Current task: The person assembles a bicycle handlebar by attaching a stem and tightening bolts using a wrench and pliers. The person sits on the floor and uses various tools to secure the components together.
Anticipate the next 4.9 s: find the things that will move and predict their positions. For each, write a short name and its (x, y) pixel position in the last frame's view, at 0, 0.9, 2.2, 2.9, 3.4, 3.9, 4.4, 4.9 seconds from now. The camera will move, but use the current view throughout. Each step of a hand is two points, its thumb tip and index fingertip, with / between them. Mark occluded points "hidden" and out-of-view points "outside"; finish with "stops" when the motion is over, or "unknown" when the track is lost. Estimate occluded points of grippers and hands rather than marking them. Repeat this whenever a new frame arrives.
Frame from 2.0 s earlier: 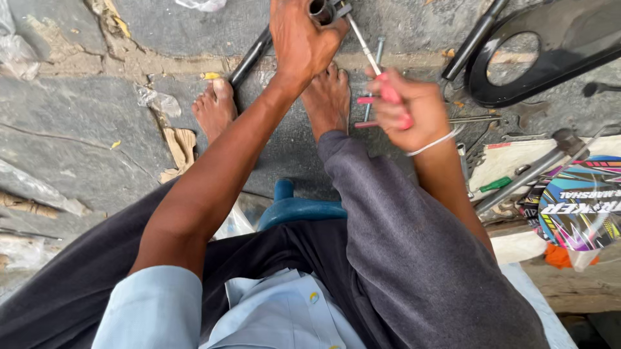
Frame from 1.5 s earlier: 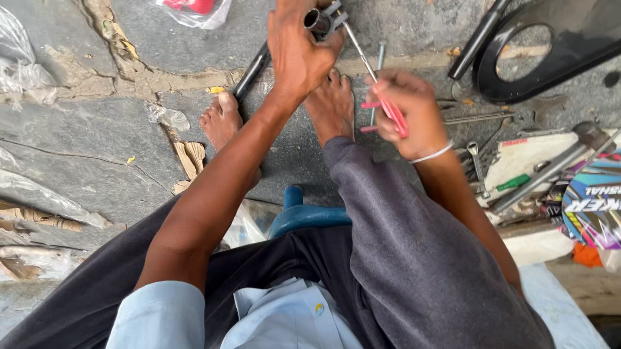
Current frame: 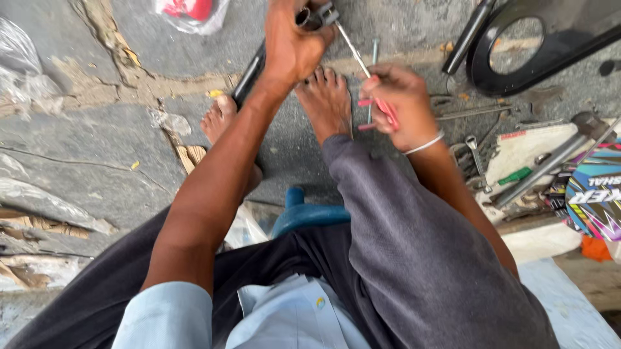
black handlebar with stem: (299, 17) (300, 1) (278, 60) (152, 121) (217, 210) (246, 239) (247, 202) (263, 208)
red-handled screwdriver: (370, 80) (400, 150) (405, 149) hidden hidden hidden hidden hidden
large open-end wrench: hidden (448, 188) (448, 188) (478, 245) (528, 338) hidden hidden hidden
left hand: (332, 23)/(317, 3) outside (370, 49)/(347, 42) (225, 126)/(222, 66) (202, 215)/(230, 181) (241, 243)/(261, 215) (254, 196)/(265, 166) (247, 200)/(260, 181)
right hand: (370, 76)/(366, 68) (397, 156)/(405, 145) (433, 150)/(432, 146) (507, 163)/(525, 169) (571, 283)/(560, 272) (419, 282)/(427, 270) (402, 288)/(408, 276) (400, 307)/(403, 294)

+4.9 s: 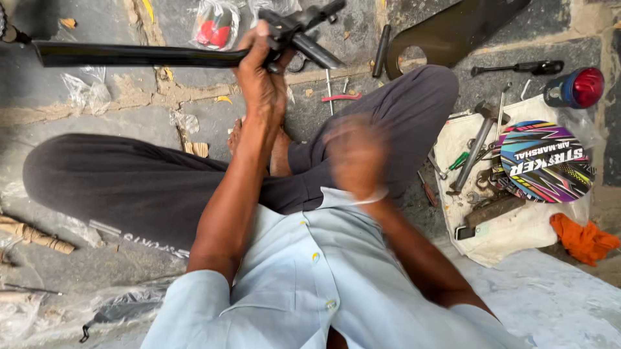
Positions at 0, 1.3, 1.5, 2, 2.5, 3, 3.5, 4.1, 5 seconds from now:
black handlebar with stem: (257, 53) (225, 67) (233, 68) (226, 72) (221, 61) (211, 52) (184, 40) (295, 88) (302, 81)
long silver stem bolt: (329, 91) (329, 91) (329, 91) (329, 91) (329, 91) (329, 91) (329, 91) (329, 91) outside
large open-end wrench: hidden (366, 109) (614, 145) (516, 101) (441, 68) (366, 33) (315, 109) (321, 120) (321, 120)
left hand: (251, 28)/(258, 31) (232, 43)/(243, 43) (243, 45)/(249, 41) (239, 42)/(247, 42) (237, 41)/(245, 38) (230, 29)/(242, 31) (163, 18)/(176, 26) (304, 74)/(301, 71) (274, 72)/(262, 68)
right hand: (345, 134)/(347, 132) (355, 129)/(359, 127) (409, 103)/(415, 103) (415, 97)/(423, 93) (396, 100)/(399, 92) (345, 42)/(352, 38) (315, 106)/(325, 107) (376, 61)/(377, 54) (372, 42)/(379, 33)

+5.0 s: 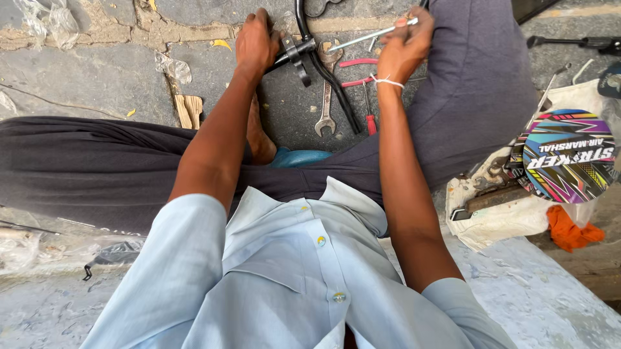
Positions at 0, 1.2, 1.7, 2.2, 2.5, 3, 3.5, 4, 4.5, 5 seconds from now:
black handlebar with stem: (309, 44) (309, 44) (309, 44) (309, 44) (309, 44) (309, 44) (297, 43) stops
long silver stem bolt: (374, 35) (339, 22) (346, 30) (349, 31) (342, 35) (332, 28) (292, 45) (286, 55) (285, 60) (283, 61)
small metal wedge nut: hidden (151, 44) (154, 54) (156, 64) (234, 86) (238, 84) (233, 81) (230, 72) (225, 68) (222, 65)
left hand: (279, 34)/(265, 26) (111, 40)/(142, 25) unknown
right hand: (402, 17)/(413, 7) (384, 20)/(385, 9) (389, 26)/(390, 16) (386, 21)/(387, 10) (381, 17)/(383, 4) (374, 9)/outside (313, 26)/(312, 24) (300, 46)/(297, 42) (301, 52)/(298, 46) (297, 41)/(299, 64)

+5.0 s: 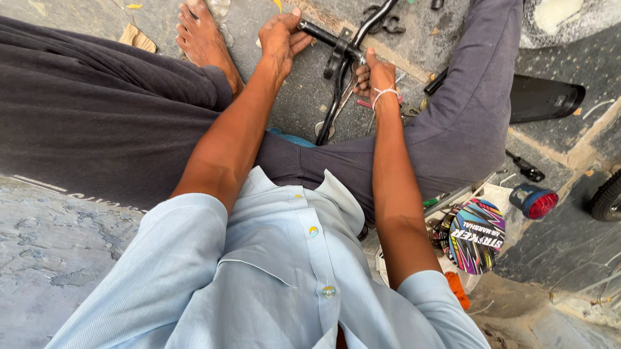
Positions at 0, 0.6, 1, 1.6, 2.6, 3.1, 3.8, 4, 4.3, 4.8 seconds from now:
black handlebar with stem: (350, 50) (349, 54) (346, 58) (340, 64) stops
long silver stem bolt: (362, 58) (361, 64) (356, 69) (358, 70) (364, 67) stops
small metal wedge nut: (298, 25) (303, 25) (304, 26) (297, 31) (308, 26) (307, 24) (311, 25) (312, 22) (311, 24) (309, 26)
left hand: (297, 14)/(297, 20) (298, 12)/(300, 19) (298, 14)/(300, 20) (289, 13)/(293, 22) (305, 14)/(306, 24) (308, 12)/(308, 18) (309, 13)/(309, 21) (310, 12)/(309, 21) (311, 9)/(311, 18) (308, 12)/(309, 21)
right hand: (372, 50)/(362, 69) (367, 72)/(361, 65) (365, 70)/(358, 70) (364, 67)/(359, 66) (371, 66)/(371, 60) (369, 65)/(365, 66) stops

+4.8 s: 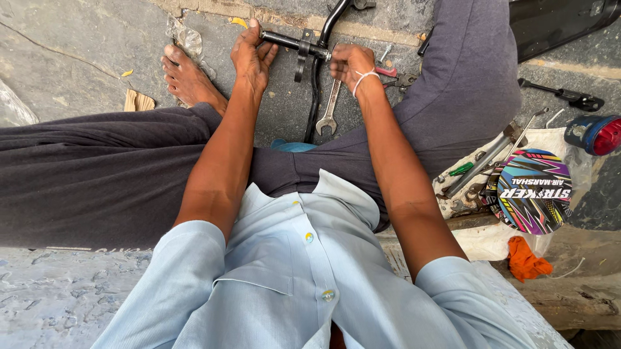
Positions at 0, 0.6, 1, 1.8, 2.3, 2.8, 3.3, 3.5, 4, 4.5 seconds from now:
black handlebar with stem: (318, 52) (318, 50) (319, 51) (315, 48) outside outside outside outside (381, 74) (358, 122)
long silver stem bolt: (329, 55) (327, 53) (328, 54) (324, 49) outside outside (329, 19) (348, 39) (373, 119) (366, 166)
left hand: (253, 22)/(259, 30) (252, 22)/(258, 29) (251, 22)/(258, 30) (258, 23)/(257, 26) outside outside outside outside (350, 86)/(343, 35) (344, 116)/(374, 85)
right hand: (335, 50)/(334, 51) (331, 53)/(330, 46) (330, 51)/(329, 54) (328, 44)/(326, 50) (326, 42)/(331, 33) (347, 54)/(353, 37) (389, 82)/(403, 57) (406, 94)/(422, 65) (419, 140)/(415, 116) (357, 182)/(358, 155)

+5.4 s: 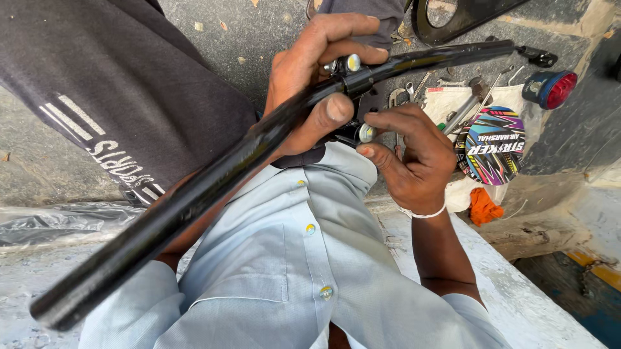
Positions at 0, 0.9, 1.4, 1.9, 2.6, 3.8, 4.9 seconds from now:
black handlebar with stem: (344, 85) (329, 56) (325, 59) (319, 50) outside outside outside
long silver stem bolt: (366, 133) (349, 75) (344, 71) (350, 98) outside hidden hidden
left hand: (340, 111)/(358, 19) (299, 15)/(330, 55) (302, 14)/(344, 55) (300, 23)/(321, 38) outside outside outside
right hand: (359, 150)/(374, 117) (356, 85)/(349, 66) (350, 81)/(342, 68) (484, 86)/(481, 84) (399, 112)/(410, 114) (462, 107)/(472, 106) (333, 46)/(353, 39)

